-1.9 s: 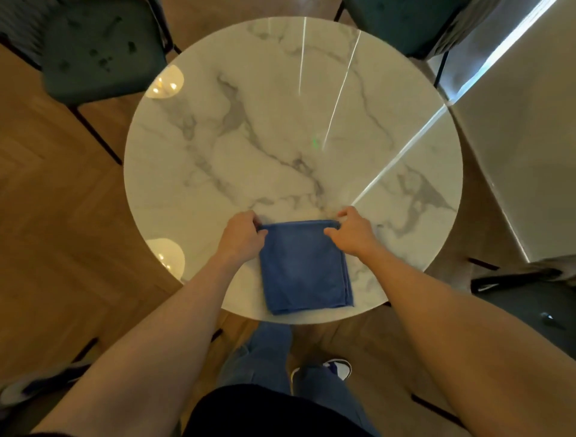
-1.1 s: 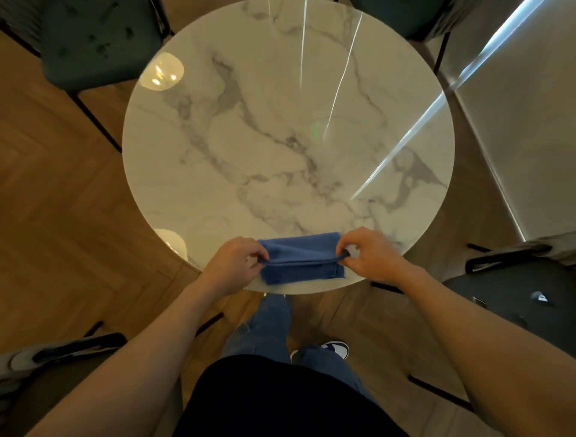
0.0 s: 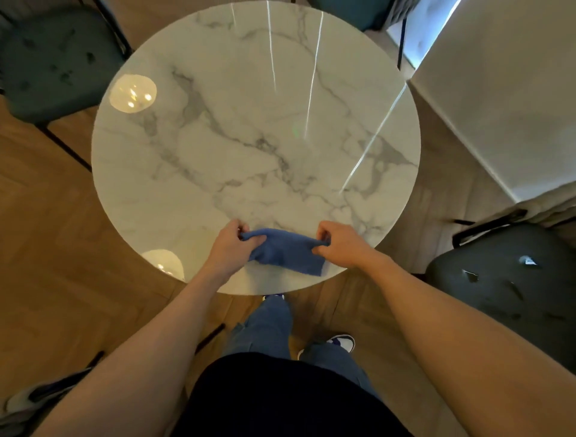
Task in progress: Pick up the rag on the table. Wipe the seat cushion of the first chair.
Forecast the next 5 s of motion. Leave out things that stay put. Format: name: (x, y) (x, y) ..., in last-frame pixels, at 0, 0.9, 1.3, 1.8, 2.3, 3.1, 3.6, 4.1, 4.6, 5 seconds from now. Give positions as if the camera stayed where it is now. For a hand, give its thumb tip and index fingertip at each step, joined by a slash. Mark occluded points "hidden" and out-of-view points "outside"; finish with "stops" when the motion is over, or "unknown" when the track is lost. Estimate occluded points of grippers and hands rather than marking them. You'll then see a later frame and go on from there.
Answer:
blue cleaning rag: (286, 250) (514, 370) (558, 372) (498, 310) (454, 266) (518, 387) (488, 337) (459, 274) (503, 327) (534, 384)
left hand: (260, 235)/(249, 237) (563, 335)/(555, 335) (558, 317)/(566, 366) (512, 300)/(510, 297) (444, 264)/(446, 268) (513, 396)/(525, 389) (485, 327)/(496, 323) (454, 268)/(462, 258) (502, 332)/(506, 323) (532, 390)/(538, 387)
right hand: (318, 249)/(322, 244) (526, 364)/(529, 338) (565, 371)/outside (519, 340)/(519, 331) (536, 396)/(533, 395) (544, 399)/(530, 393) (536, 376)/(541, 389) (521, 363)/(543, 384) outside/(546, 386) outside/(547, 388)

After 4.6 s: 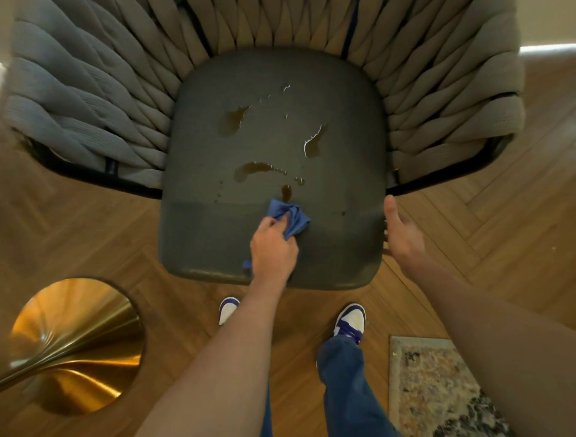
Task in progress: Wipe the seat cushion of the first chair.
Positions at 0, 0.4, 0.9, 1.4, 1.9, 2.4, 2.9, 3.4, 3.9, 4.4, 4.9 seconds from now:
blue cleaning rag: (286, 223) (375, 225) (258, 221) (182, 208) (295, 192) (374, 196) (233, 189) (196, 174) (341, 174) (344, 181) (200, 168)
left hand: (288, 234)/(285, 215) (375, 243)/(378, 227) (243, 221)/(250, 200) (172, 214)/(171, 194) (293, 202)/(295, 190) (371, 211)/(377, 198) (216, 193)/(225, 172) (195, 183)/(191, 170) (339, 188)/(342, 171) (334, 178)/(338, 166) (183, 169)/(190, 149)
right hand: (390, 192)/(384, 213) (395, 197)/(379, 224) (336, 223)/(381, 208) (332, 224)/(382, 204) (391, 163)/(379, 194) (392, 161)/(376, 190) (342, 173)/(381, 172) (348, 156)/(383, 170) (390, 128)/(382, 167) (354, 154)/(379, 165) (337, 174)/(384, 153)

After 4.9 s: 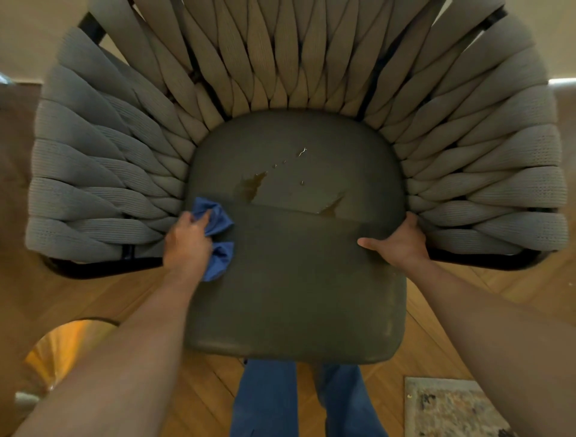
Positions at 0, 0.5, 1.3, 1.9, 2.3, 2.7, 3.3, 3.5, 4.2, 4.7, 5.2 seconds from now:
blue cleaning rag: (216, 234) (232, 210) (384, 220) (211, 217) (220, 198) (349, 197) (323, 205) (257, 199) (206, 193) (361, 175) (349, 191)
left hand: (200, 238)/(206, 215) (234, 225)/(234, 215) (377, 227)/(380, 210) (195, 219)/(198, 199) (220, 211)/(217, 197) (348, 206)/(352, 192) (318, 199)/(320, 188) (245, 196)/(253, 179) (195, 187)/(194, 176) (360, 181)/(365, 170) (342, 180)/(347, 167)
right hand: (357, 241)/(404, 216) (383, 204)/(404, 211) (402, 192)/(395, 215) (356, 222)/(408, 206) (362, 199)/(404, 204) (422, 166)/(397, 195) (362, 188)/(401, 200) (355, 202)/(411, 201) (362, 167)/(402, 165) (410, 140)/(407, 165) (361, 171)/(397, 167)

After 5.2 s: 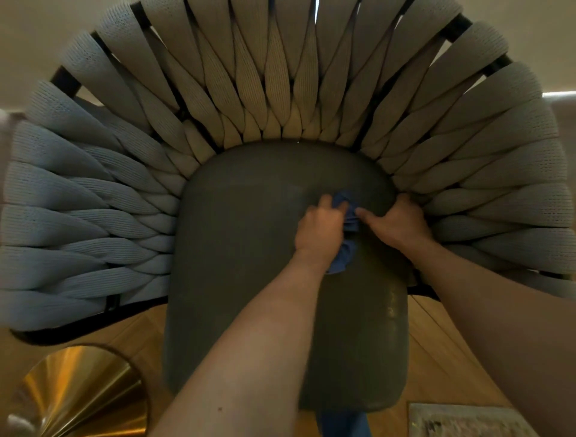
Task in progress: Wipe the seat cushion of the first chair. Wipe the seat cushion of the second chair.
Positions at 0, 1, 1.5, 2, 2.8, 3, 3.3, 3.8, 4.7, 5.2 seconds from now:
blue cleaning rag: (345, 227) (240, 175) (368, 171) (373, 263) (529, 417) outside hidden hidden hidden hidden
left hand: (338, 216)/(343, 202) (233, 166)/(232, 160) (367, 182)/(371, 181) (392, 236)/(400, 235) (533, 436)/(521, 390) outside unknown
right hand: (357, 206)/(395, 199) (367, 160)/(381, 172) (396, 155)/(389, 165) (406, 205)/(405, 206) outside/(548, 402) outside unknown

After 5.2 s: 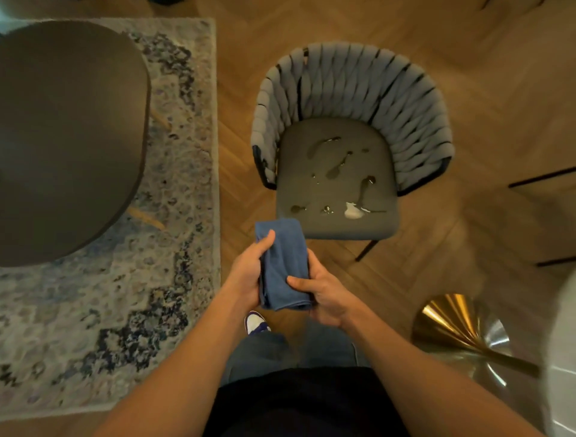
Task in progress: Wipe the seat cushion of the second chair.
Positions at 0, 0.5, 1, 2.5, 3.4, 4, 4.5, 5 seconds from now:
blue cleaning rag: (284, 263) (305, 240) (277, 232) (399, 215) (282, 222) (316, 197) (381, 207) (352, 199)
left hand: (276, 234)/(286, 241) (302, 219)/(301, 219) (274, 219)/(279, 220) (407, 220)/(400, 208) (271, 225)/(272, 211) (320, 197)/(315, 198) (400, 204)/(398, 198) (348, 199)/(351, 187)
right hand: (281, 279)/(284, 246) (329, 239)/(323, 235) (377, 210)/(376, 216) (410, 195)/(397, 213) (377, 217)/(396, 202) (395, 180)/(395, 192) (403, 180)/(395, 194) (388, 179)/(395, 183)

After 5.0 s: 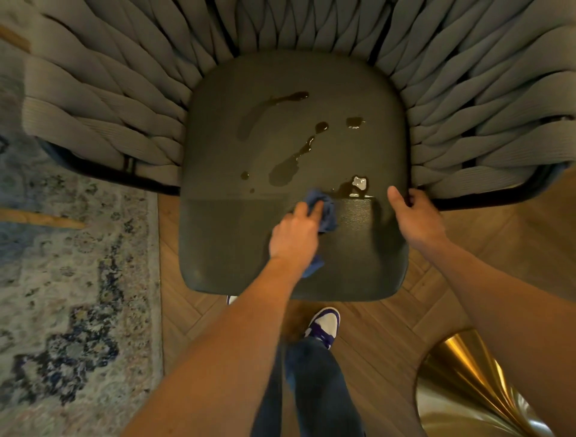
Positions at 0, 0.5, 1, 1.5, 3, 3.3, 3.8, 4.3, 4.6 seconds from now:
blue cleaning rag: (320, 223) (187, 218) (252, 195) (303, 188) (196, 196) (209, 178) (343, 160) (380, 177) (299, 175)
left hand: (310, 224)/(319, 198) (177, 216)/(176, 213) (254, 197)/(253, 186) (314, 191)/(307, 174) (180, 190)/(179, 173) (207, 173)/(205, 164) (351, 166)/(353, 158) (375, 169)/(382, 154) (290, 168)/(298, 144)
right hand: (392, 186)/(408, 188) (387, 170)/(408, 179) (427, 140)/(408, 180) (423, 154)/(403, 177) (356, 191)/(406, 156) (364, 156)/(407, 150) (413, 110)/(400, 146) (393, 131)/(397, 155) (362, 165)/(407, 147)

